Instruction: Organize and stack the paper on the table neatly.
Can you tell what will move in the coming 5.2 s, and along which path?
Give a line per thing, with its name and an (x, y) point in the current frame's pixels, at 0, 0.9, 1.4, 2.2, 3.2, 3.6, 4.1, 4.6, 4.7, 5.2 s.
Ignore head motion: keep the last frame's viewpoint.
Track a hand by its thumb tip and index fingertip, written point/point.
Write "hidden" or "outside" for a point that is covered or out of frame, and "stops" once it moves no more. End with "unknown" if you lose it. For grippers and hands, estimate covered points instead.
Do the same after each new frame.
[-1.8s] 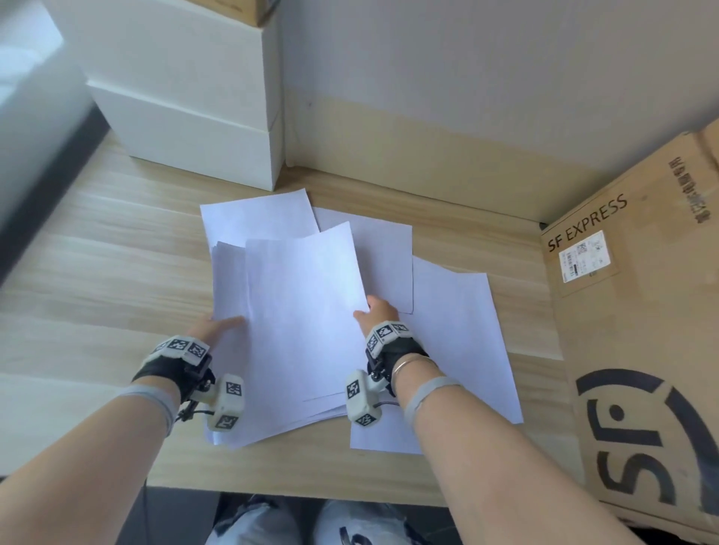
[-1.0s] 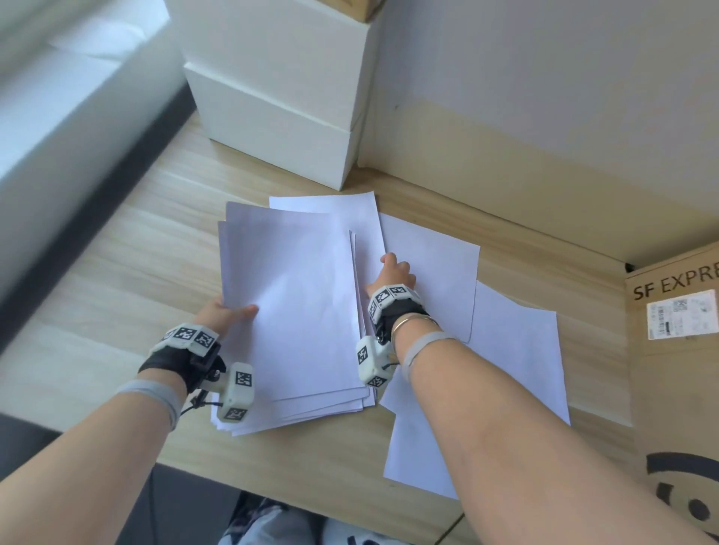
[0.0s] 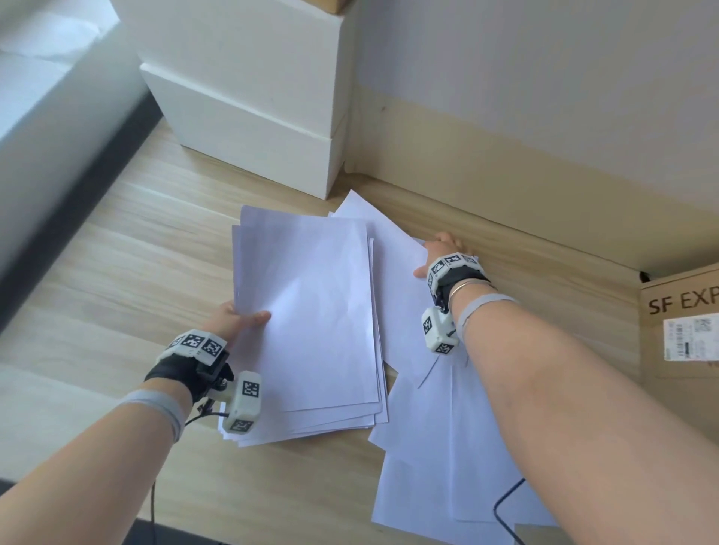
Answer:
stack of white paper: (309, 320) (306, 336) (307, 354) (331, 374) (354, 368) (353, 372) (332, 373) (324, 381) stops
white paper sheet: (395, 281) (405, 295) (421, 313) (375, 354) hidden hidden hidden hidden hidden hidden
white paper sheet: (481, 438) (481, 438) (481, 438) (481, 438) (492, 393) (488, 391) (456, 382) (444, 386) (446, 388) (448, 344)
left hand: (269, 317)/(265, 314) (269, 329)/(263, 328) (269, 348)/(260, 346) (292, 353)/(281, 348) (322, 351)/(316, 340) (317, 351)/(314, 354) (295, 353)/(294, 351) (288, 361)/(287, 358) (290, 363)/(287, 360) (291, 365)/(284, 355)
right hand: (420, 273)/(428, 250) (435, 285)/(440, 279) (475, 307)/(466, 287) (430, 365)/(430, 352) (532, 415)/(576, 398) (542, 417)/(586, 408) (516, 399)/(542, 398) (526, 424)/(517, 408) (533, 426)/(526, 397) (524, 391)/(518, 377)

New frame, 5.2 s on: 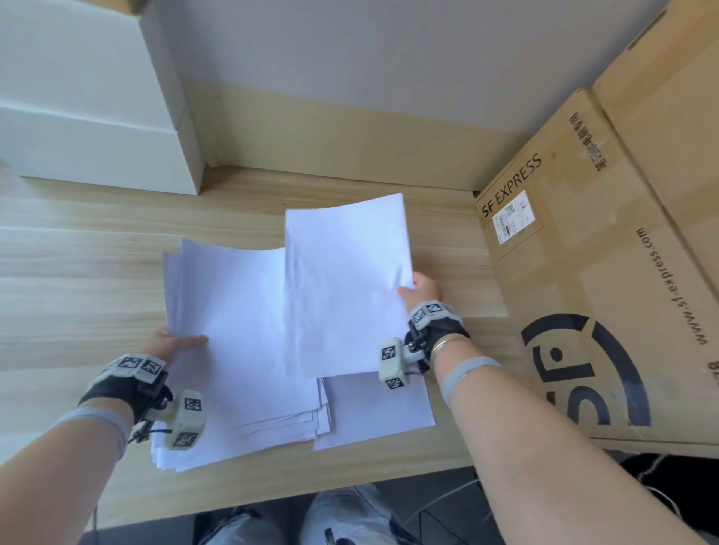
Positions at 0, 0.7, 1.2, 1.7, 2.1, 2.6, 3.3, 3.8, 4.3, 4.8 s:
stack of white paper: (242, 351) (242, 349) (247, 349) (246, 348) (259, 346) (286, 344) (297, 211) (283, 207) (283, 202) (291, 184)
white paper sheet: (373, 405) (373, 405) (373, 405) (366, 338) (370, 300) hidden hidden hidden hidden hidden
left hand: (205, 341)/(198, 339) (214, 338)/(202, 340) (214, 341)/(200, 341) (213, 336)/(197, 338) (221, 339)/(209, 332) (248, 321)/(237, 324) (267, 239)/(252, 229) (250, 191)/(234, 179) (245, 207)/(234, 211) (233, 219)/(233, 212)
right hand: (403, 290)/(398, 284) (295, 314)/(304, 316) (375, 339)/(416, 314) (420, 314)/(418, 313) (418, 280)/(416, 273) (335, 308)/(359, 290) (358, 230)/(357, 225) (333, 176)/(341, 161) (347, 124)/(339, 137) (337, 142)/(346, 120)

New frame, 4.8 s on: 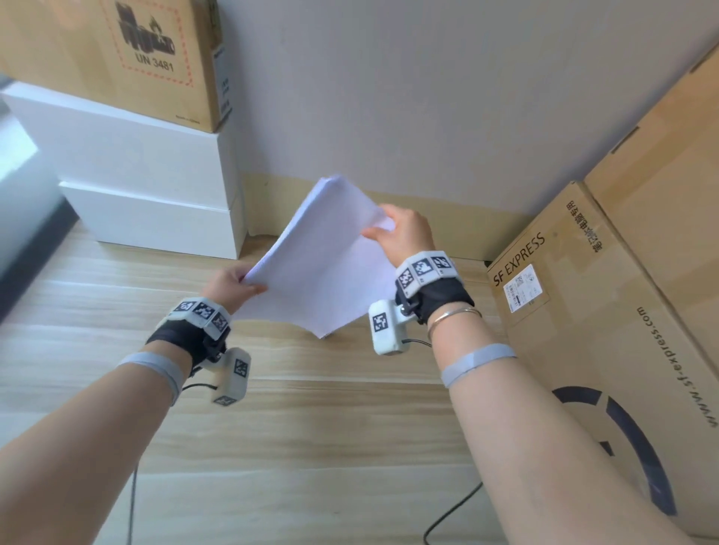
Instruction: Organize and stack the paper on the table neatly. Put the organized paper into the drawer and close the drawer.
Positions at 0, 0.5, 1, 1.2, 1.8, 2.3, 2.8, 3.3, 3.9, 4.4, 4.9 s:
stack of white paper: (320, 258) (339, 262) (334, 302) (337, 282) (330, 293) (323, 270) (316, 299) (315, 302) (277, 352) outside outside
left hand: (269, 286)/(269, 280) (269, 284)/(268, 286) (287, 322)/(269, 312) (287, 300)/(276, 291) (266, 276)/(220, 235) (281, 263)/(278, 270) (290, 299)/(275, 281) (288, 325)/(276, 309) (244, 373)/(236, 367) (128, 544)/(122, 520) outside
right hand: (361, 228)/(369, 210) (389, 287)/(391, 280) (372, 335)/(382, 324) (379, 312)/(390, 308) (382, 291)/(386, 292) (382, 257)/(384, 242) (350, 297)/(359, 288) (332, 312)/(350, 309) (306, 344)/(312, 344) (217, 484)/(241, 474) outside

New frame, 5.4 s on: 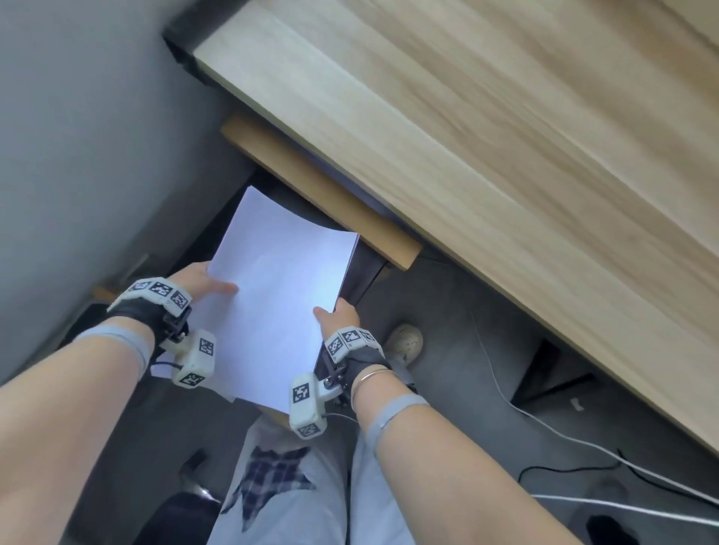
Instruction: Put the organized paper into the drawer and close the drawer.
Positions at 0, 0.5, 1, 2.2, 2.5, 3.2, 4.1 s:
stack of white paper: (270, 301) (291, 277) (308, 254) (278, 255) stops
drawer with wooden front: (191, 365) (191, 365) (191, 365) (191, 365) (206, 360) (223, 339) (293, 255)
left hand: (237, 293)/(240, 279) (257, 271)/(255, 262) (285, 249)/(282, 242) (215, 268)/(222, 259) (141, 317)/(140, 299) (178, 331)/(166, 316) (268, 261)/(241, 224)
right hand: (316, 308)/(323, 310) (330, 301)/(334, 295) (333, 281)/(363, 256) (332, 214)/(314, 212) (348, 142)/(336, 143) (348, 139)/(353, 141) (367, 143)/(369, 141)

